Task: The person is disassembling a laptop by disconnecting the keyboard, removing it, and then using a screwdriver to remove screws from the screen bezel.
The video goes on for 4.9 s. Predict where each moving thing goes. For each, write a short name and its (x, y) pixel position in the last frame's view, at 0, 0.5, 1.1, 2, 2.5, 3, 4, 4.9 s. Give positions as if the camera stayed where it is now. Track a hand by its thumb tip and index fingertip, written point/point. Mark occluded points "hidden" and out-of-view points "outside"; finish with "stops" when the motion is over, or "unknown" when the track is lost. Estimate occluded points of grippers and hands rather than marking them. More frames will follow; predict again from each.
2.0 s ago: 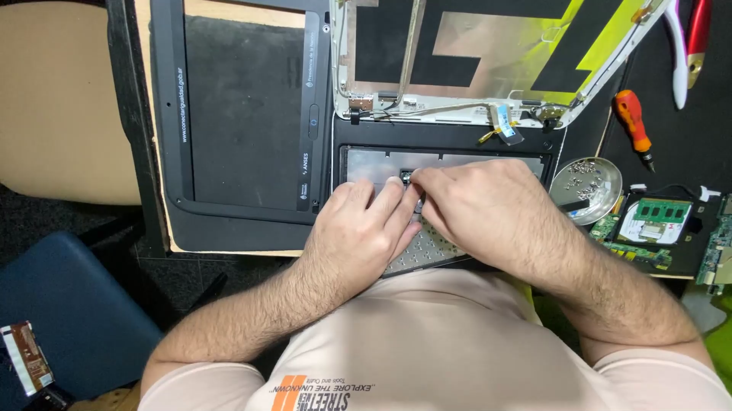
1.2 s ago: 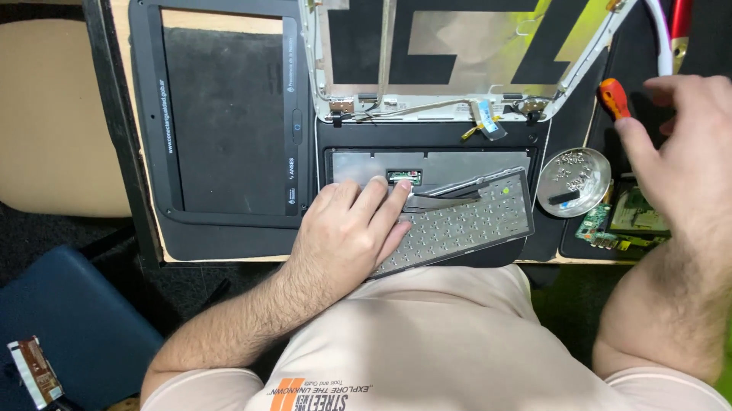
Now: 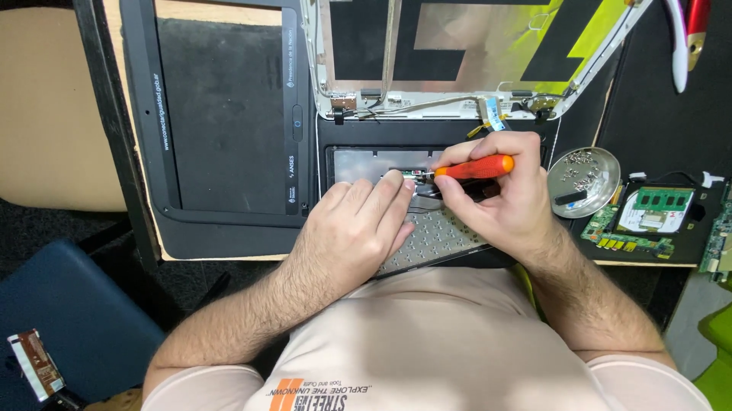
orange-handled screwdriver: (471, 169) (474, 171) (481, 164) (470, 165) (481, 166) (650, 78) (633, 101) (633, 101)
black laptop keyboard: (437, 232) (436, 233) (434, 235) (432, 235) (434, 241) (450, 242) (446, 202) (436, 189)
left hand: (413, 216)/(408, 182) (411, 216)/(408, 183) (411, 221)/(401, 178) (391, 208)/(384, 180) (395, 221)/(383, 182) (389, 277)/(402, 233) (375, 184)/(379, 151) (380, 187)/(373, 150)
right hand: (438, 177)/(482, 157) (440, 174)/(483, 157) (445, 169)/(490, 151) (439, 169)/(477, 149) (447, 171)/(481, 145) (628, 107)/(657, 62) (500, 204)/(514, 158) (489, 215)/(511, 165)

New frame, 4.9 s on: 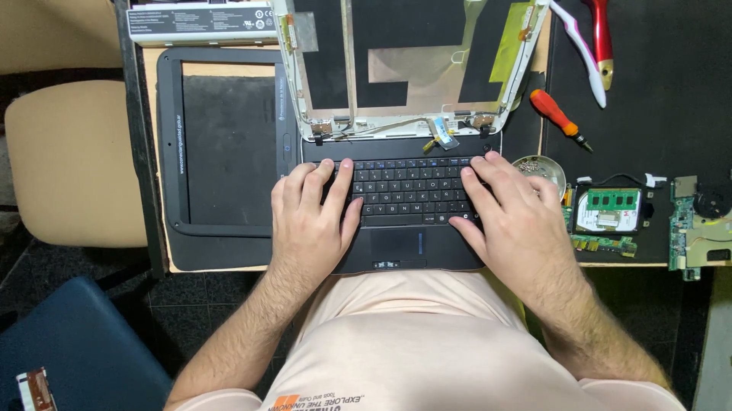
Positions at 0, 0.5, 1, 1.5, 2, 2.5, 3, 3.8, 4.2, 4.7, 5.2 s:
round metal dish of screws: (538, 182) (538, 182) (538, 182) (538, 182) (538, 182) (538, 182) (538, 182) (538, 182) (538, 182) (538, 167) (556, 141)
left hand: (358, 197)/(348, 163) (357, 200)/(347, 168) (353, 204)/(344, 175) (362, 210)/(367, 184) (363, 217)/(375, 179) (426, 255)/(405, 178) (417, 263)/(358, 171) (394, 275)/(359, 273) (380, 240)/(381, 228) (392, 233)/(394, 228) (399, 235)/(400, 227)
right hand: (455, 219)/(465, 172) (457, 219)/(465, 178) (455, 219)/(462, 182) (444, 217)/(438, 203) (435, 220)/(433, 204) (408, 245)/(424, 173) (404, 253)/(440, 171) (457, 252)/(474, 273) (505, 225)/(510, 227) (517, 194)/(542, 155) (520, 177)/(562, 137)

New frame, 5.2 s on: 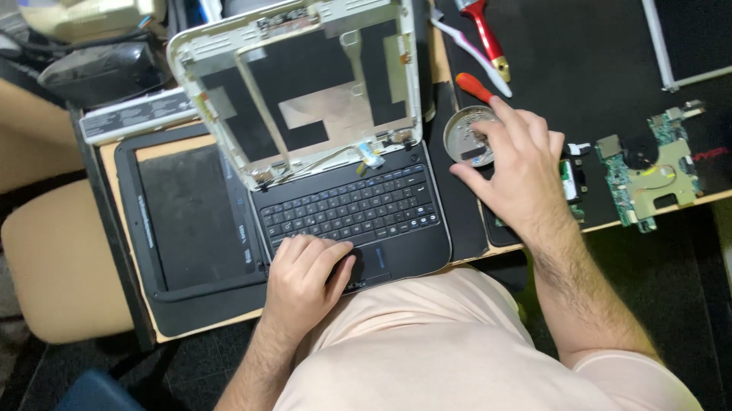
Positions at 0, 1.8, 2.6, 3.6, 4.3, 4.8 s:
LCD screen panel: hidden (649, 72) (359, 246) (353, 231) (344, 215) (341, 212)
left hand: (351, 253)/(348, 246) (399, 223)/(391, 230) (269, 271)/(279, 265) (272, 261)/(286, 248) (366, 266)/(340, 213) (372, 262)/(350, 208)
right hand: (454, 174)/(477, 131) (604, 213)/(686, 105) (461, 237)/(465, 229) (423, 266)/(419, 263) (399, 193)/(393, 183) (369, 165)/(366, 168)

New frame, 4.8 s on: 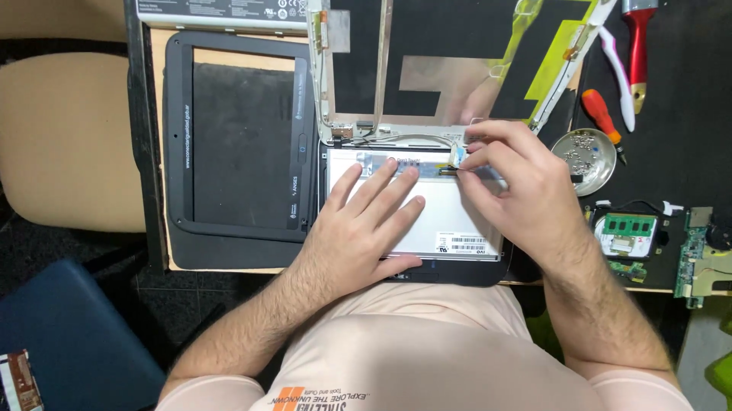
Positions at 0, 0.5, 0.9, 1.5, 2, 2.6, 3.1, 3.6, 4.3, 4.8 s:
display cable with blue tag: (459, 155) (449, 162) (448, 164) (450, 160) (450, 158) (452, 155) (449, 156) (447, 162) (442, 167) (449, 160)
left hand: (429, 264)/(424, 202) (432, 248)/(424, 197) (438, 239)/(439, 198) (435, 237)/(439, 198) (430, 236)/(437, 198) (429, 236)/(437, 200) (432, 238)/(437, 196) (439, 237)/(437, 193) stops
right hand: (464, 164)/(463, 167) (459, 163)/(453, 160) (462, 159)/(452, 161) (456, 158)/(452, 159) (458, 158)/(454, 157) (464, 160)/(457, 152) (459, 169)/(450, 154) (451, 178)/(452, 166) (450, 175)/(454, 172) (458, 175)/(444, 157)

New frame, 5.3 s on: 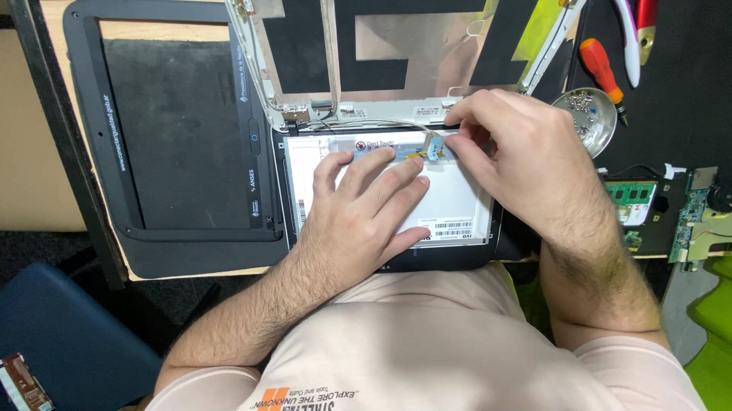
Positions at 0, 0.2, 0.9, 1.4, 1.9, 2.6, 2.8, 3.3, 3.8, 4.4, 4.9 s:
LCD screen panel: (390, 191) (391, 190) (395, 194) (392, 196) (410, 173) (417, 35) (419, 22) (420, 6) stops
left hand: (429, 226)/(419, 182) (427, 231)/(419, 192) (363, 256)/(352, 217) (334, 270)/(316, 224) (317, 222)/(283, 162) (258, 77)/(250, 49) (262, 65)/(253, 38) (264, 54)/(244, 19) (278, 87)/outside (248, 97)/(231, 26) (278, 97)/(243, 55)
right hand: (456, 135)/(456, 125) (463, 131)/(468, 130) (457, 193)/(452, 169) (468, 261)/(464, 210) (529, 147)/(527, 153) (541, 45)/(588, 5) (546, 37)/outside (539, 32)/outside (530, 37)/outside (535, 52)/outside (522, 70)/outside

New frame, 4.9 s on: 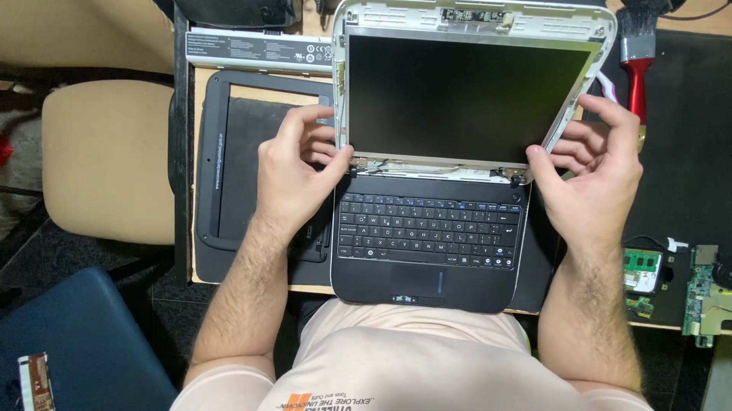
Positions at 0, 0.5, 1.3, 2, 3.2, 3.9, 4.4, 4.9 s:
LCD screen panel: (457, 99) (459, 98) (452, 98) (449, 101) (433, 199) (436, 241) stops
small open laptop: (435, 182) (435, 182) (433, 181) (432, 184) (426, 275) (429, 313) stops
left hand: (348, 148)/(331, 118) (353, 142)/(326, 127) (338, 146)/(337, 106) (341, 157)/(343, 139) (342, 240)/(343, 209) (349, 280)/(345, 250) (353, 272)/(348, 223) (485, 268)/(463, 262)
right hand: (533, 148)/(581, 103) (533, 147)/(581, 104) (546, 150)/(582, 97) (530, 164)/(584, 88) (514, 258)/(551, 192) (504, 299)/(524, 229) (504, 298)/(528, 227) (631, 189)/(626, 165)

